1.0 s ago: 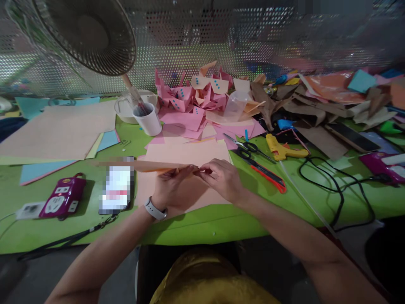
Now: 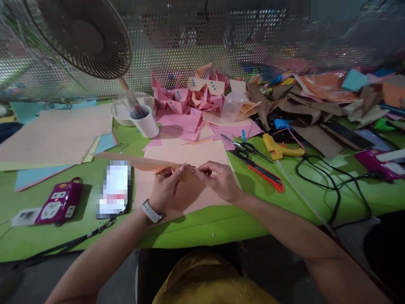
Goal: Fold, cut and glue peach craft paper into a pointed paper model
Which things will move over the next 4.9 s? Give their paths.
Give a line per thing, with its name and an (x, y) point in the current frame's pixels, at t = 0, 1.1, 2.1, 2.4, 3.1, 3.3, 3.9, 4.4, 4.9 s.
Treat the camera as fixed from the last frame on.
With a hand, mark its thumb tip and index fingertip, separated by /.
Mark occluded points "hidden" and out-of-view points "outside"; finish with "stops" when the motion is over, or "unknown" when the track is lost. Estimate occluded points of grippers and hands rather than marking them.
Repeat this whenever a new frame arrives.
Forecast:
folded peach paper model: (168, 167) (167, 163) (166, 164) (167, 164) (194, 177) (190, 157) (181, 156) (183, 159) (185, 158)
left hand: (186, 166)/(187, 167) (188, 166)/(189, 169) (185, 165)/(190, 167) (185, 165)/(188, 166) (196, 204)/(198, 201) (164, 152)/(179, 155) (183, 159)/(186, 163) (181, 163)/(180, 169) (186, 170)/(186, 170)
right hand: (194, 173)/(195, 175) (192, 175)/(198, 177) (187, 180)/(193, 186) (185, 188)/(194, 187) (199, 167)/(204, 173) (211, 151)/(211, 158) (202, 163)/(197, 168) (205, 173)/(192, 169) (197, 188)/(183, 192)

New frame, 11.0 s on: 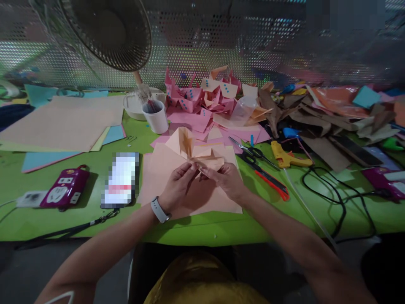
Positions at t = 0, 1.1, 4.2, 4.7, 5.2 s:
folded peach paper model: (192, 154) (184, 166) (191, 174) (192, 175) (189, 166)
right hand: (202, 171)/(199, 171) (207, 164)/(207, 170) (212, 164)/(215, 179) (217, 159)/(218, 173) (215, 163)/(217, 183)

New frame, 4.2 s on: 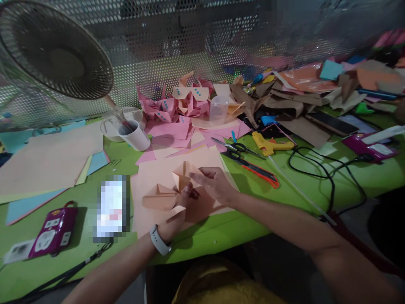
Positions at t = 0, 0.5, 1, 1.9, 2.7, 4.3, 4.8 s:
folded peach paper model: (173, 188) (176, 188) (170, 181) (164, 180) (183, 161) (180, 162) (196, 199)
right hand: (192, 174)/(200, 187) (195, 167)/(201, 180) (192, 173)/(202, 191) (189, 179)/(196, 193) (198, 165)/(197, 180) (200, 160)/(198, 153) (195, 172)/(190, 169)

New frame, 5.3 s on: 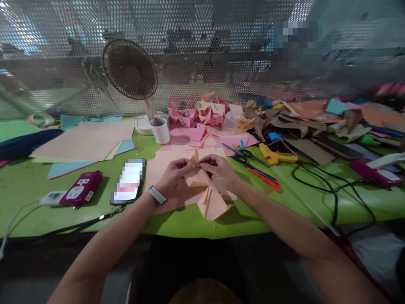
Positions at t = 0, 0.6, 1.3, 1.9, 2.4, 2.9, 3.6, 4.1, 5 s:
folded peach paper model: (206, 187) (196, 196) (187, 197) (186, 200) (186, 200) (187, 200) (188, 198) (192, 193) (198, 189)
left hand: (199, 165)/(195, 168) (200, 172)/(200, 172) (202, 176)/(202, 178) (205, 182)/(201, 184) (205, 183)/(201, 185) (206, 182)/(199, 185) (201, 175)/(201, 176) (197, 171)/(199, 168) (198, 168)/(200, 166)
right hand: (200, 165)/(201, 164) (197, 170)/(200, 168) (203, 174)/(197, 171) (203, 175)/(206, 174) (203, 179)/(203, 178) (205, 178)/(206, 179) (201, 173)/(196, 170) (201, 175)/(194, 175) (201, 171)/(193, 170)

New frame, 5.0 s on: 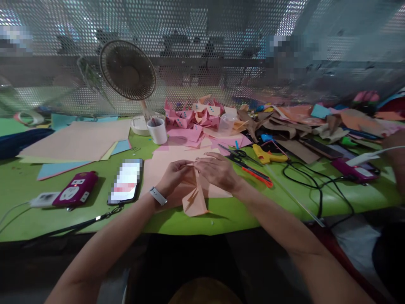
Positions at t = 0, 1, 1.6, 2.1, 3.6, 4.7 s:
folded peach paper model: (196, 187) (203, 175) (208, 169) (207, 167) (196, 158) (193, 148)
left hand: (197, 166)/(198, 165) (187, 157)/(190, 153) (191, 160)/(195, 158) (194, 163)/(193, 158) (177, 149)/(178, 150) (182, 158)/(163, 133)
right hand: (199, 170)/(191, 169) (201, 168)/(202, 170) (207, 162)/(205, 163) (209, 162)/(207, 163) (214, 149)/(209, 156) (219, 154)/(213, 138)

